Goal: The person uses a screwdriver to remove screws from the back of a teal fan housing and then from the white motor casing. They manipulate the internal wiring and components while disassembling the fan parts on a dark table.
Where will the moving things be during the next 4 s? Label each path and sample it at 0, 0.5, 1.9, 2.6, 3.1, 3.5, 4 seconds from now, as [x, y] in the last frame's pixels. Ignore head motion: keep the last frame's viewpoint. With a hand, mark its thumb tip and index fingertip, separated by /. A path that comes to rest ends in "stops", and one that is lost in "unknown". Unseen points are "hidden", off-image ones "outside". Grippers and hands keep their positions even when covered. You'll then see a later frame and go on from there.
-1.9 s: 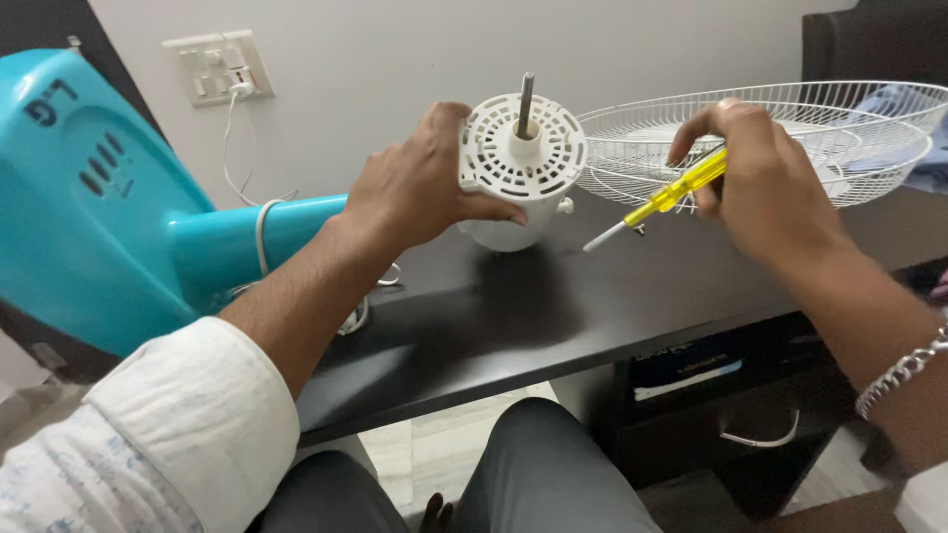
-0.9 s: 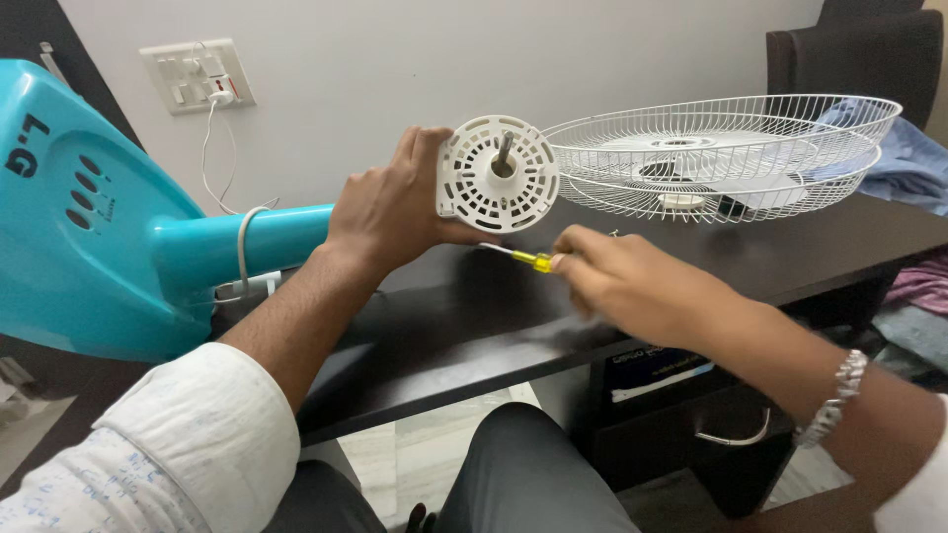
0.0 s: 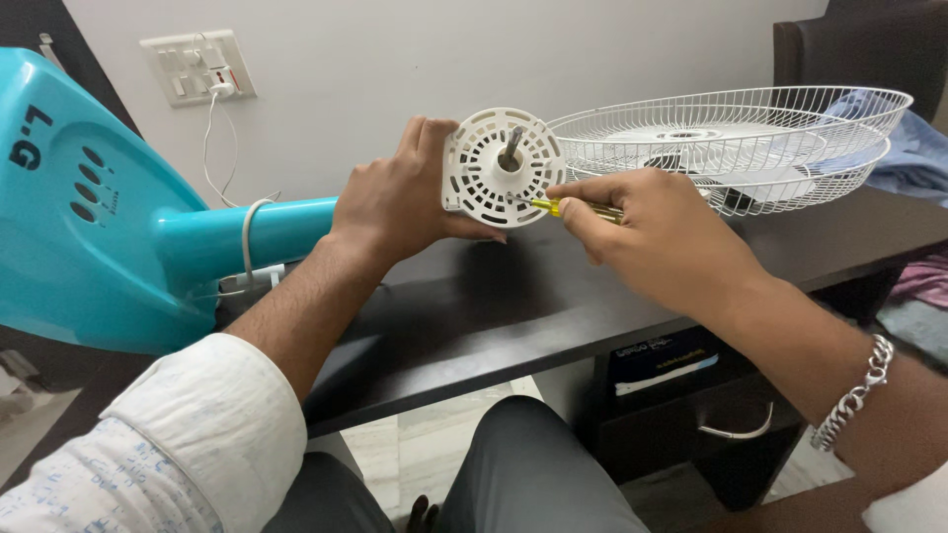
yellow screwdriver: [560, 209] [561, 201] [554, 173] [547, 162] [542, 151] [546, 164] [534, 171]
right hand: [566, 207]/[556, 202] [558, 205]/[563, 191] [577, 131]/[573, 141] [593, 99]/[579, 110] [543, 112]/[568, 96] [549, 159]/[543, 111] [530, 183]/[520, 128]

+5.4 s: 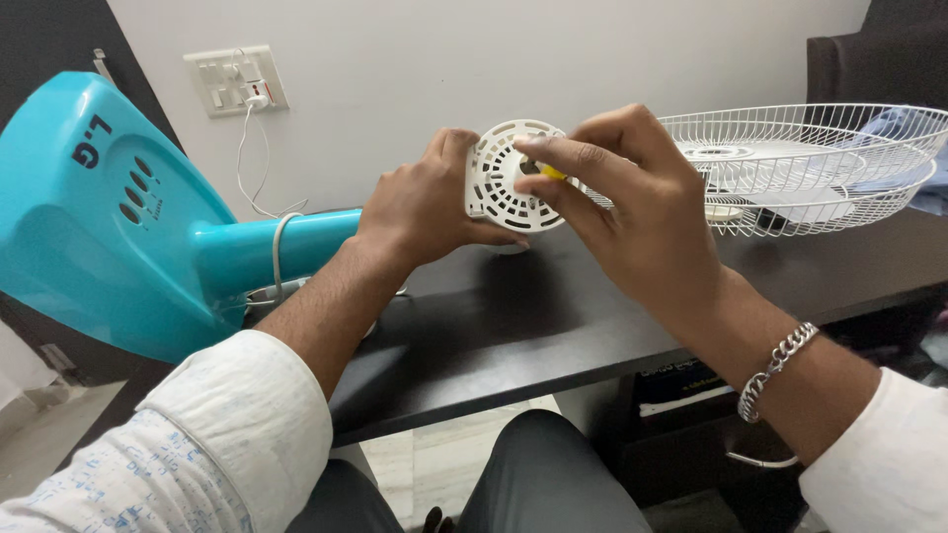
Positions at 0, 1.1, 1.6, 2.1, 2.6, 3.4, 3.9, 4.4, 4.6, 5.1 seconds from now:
yellow screwdriver: [551, 170] [576, 153] [569, 161] [574, 159] [573, 162] [575, 162] [564, 175] [565, 155] [569, 149] [572, 140]
right hand: [527, 189]/[524, 136] [544, 160]/[564, 74] [546, 166]/[553, 132] [568, 173]/[575, 131] [564, 166]/[560, 96] [548, 163]/[565, 104] [525, 191]/[535, 135] [570, 151]/[568, 113] [544, 156]/[555, 101] [553, 140]/[556, 77]

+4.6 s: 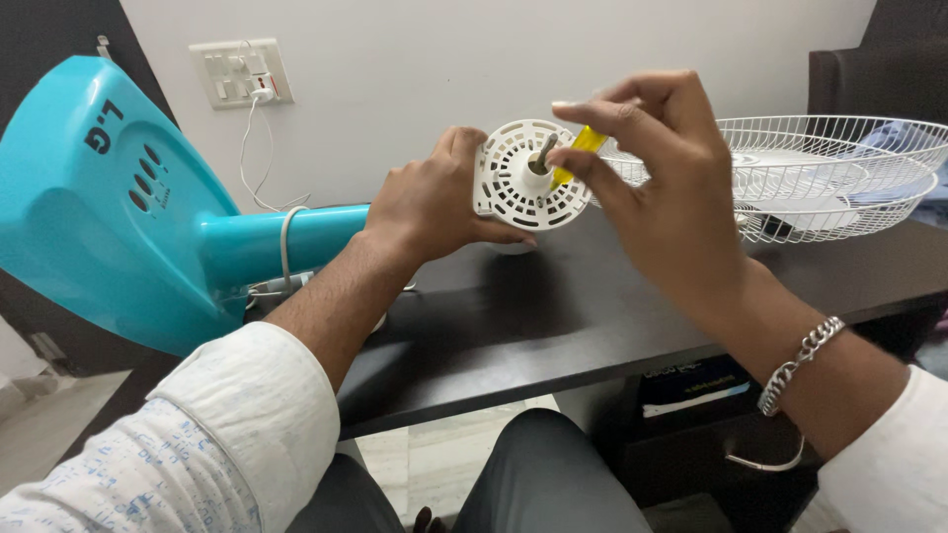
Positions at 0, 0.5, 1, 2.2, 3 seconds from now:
yellow screwdriver: [578, 150] [581, 141] [580, 106] [594, 136] [565, 143]
left hand: [525, 245]/[475, 141] [527, 243]/[474, 140] [538, 239]/[478, 145] [540, 215]/[474, 140] [539, 220]/[473, 142]
right hand: [552, 156]/[566, 102] [562, 140]/[567, 78] [552, 115]/[565, 35] [555, 176]/[571, 156] [548, 180]/[565, 144]

